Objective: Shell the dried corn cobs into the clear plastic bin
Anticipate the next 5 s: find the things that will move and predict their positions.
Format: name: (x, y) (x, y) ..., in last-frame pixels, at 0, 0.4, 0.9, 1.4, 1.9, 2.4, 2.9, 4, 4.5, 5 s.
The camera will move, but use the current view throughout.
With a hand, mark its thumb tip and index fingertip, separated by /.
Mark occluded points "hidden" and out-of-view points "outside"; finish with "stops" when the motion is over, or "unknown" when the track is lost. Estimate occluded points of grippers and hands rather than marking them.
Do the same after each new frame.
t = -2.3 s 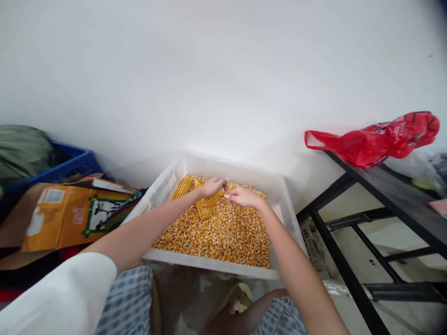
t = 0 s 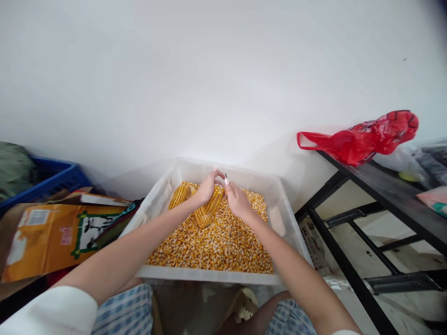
green-handled screwdriver: (227, 181) (220, 193) (220, 203) (222, 195) (229, 195) (220, 197) (219, 198) (221, 197) (222, 199) (224, 199)
left hand: (215, 170)/(226, 180) (215, 176)/(218, 188) (215, 177)/(219, 189) (222, 181)/(222, 195) (220, 186)/(221, 190) (217, 184)/(218, 193) (216, 183)/(218, 192) (218, 182)/(219, 192) (214, 179)/(215, 188) (219, 180)/(218, 191)
right hand: (227, 184)/(223, 191) (218, 196)/(218, 202) (219, 203)/(221, 211) (222, 198)/(224, 208) (225, 196)/(227, 206) (221, 200)/(222, 204) (220, 200)/(221, 202) (221, 201)/(222, 205) stops

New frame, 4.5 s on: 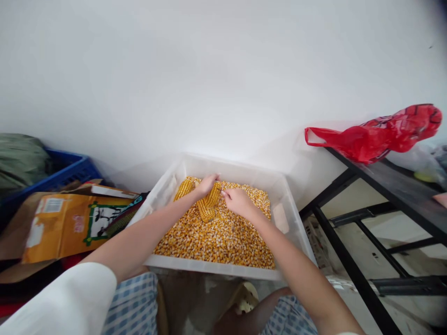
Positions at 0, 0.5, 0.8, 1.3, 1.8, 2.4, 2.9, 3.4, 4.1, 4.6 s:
green-handled screwdriver: (226, 194) (227, 194) (229, 193) (229, 194) (232, 192) (230, 184) (228, 184) (224, 188) (230, 183) (227, 187)
left hand: (218, 174)/(219, 182) (222, 175)/(222, 186) (219, 174)/(221, 186) (219, 176)/(222, 185) (221, 176)/(223, 187) (220, 175)/(224, 186) (225, 177)/(228, 195) stops
right hand: (223, 193)/(224, 199) (225, 195)/(226, 201) (227, 194)/(228, 200) (227, 194)/(227, 200) (230, 194)/(230, 201) (228, 186)/(229, 192) (222, 191)/(225, 190) stops

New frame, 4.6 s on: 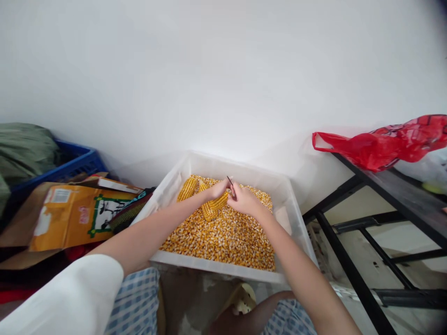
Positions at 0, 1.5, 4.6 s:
left hand: (232, 178)/(233, 193) (233, 187)/(237, 193) (228, 180)/(232, 190)

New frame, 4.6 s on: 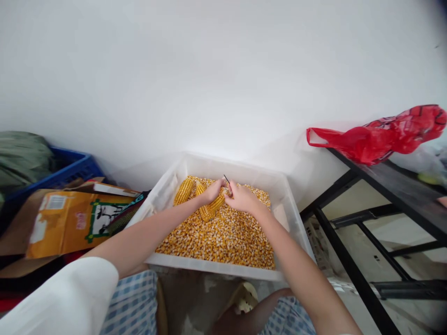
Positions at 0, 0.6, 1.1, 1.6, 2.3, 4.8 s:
dried yellow corn cob: (216, 201) (215, 202) (215, 199) (214, 198) (213, 199) (209, 194)
green-handled screwdriver: (228, 184) (225, 190) (226, 183) (230, 182) (226, 186) (233, 218)

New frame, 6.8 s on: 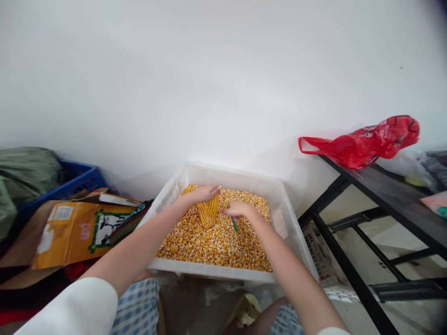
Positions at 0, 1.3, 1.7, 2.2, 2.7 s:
dried yellow corn cob: (213, 203) (226, 195) (228, 194) stops
left hand: (223, 190)/(222, 194) (226, 181)/(229, 183) (229, 181)/(232, 182) (232, 184)/(233, 184) (232, 187)/(232, 186)
right hand: (221, 212)/(231, 219) (221, 205)/(224, 206) (223, 202)/(227, 195) (227, 203)/(232, 195) (229, 195)/(229, 196)

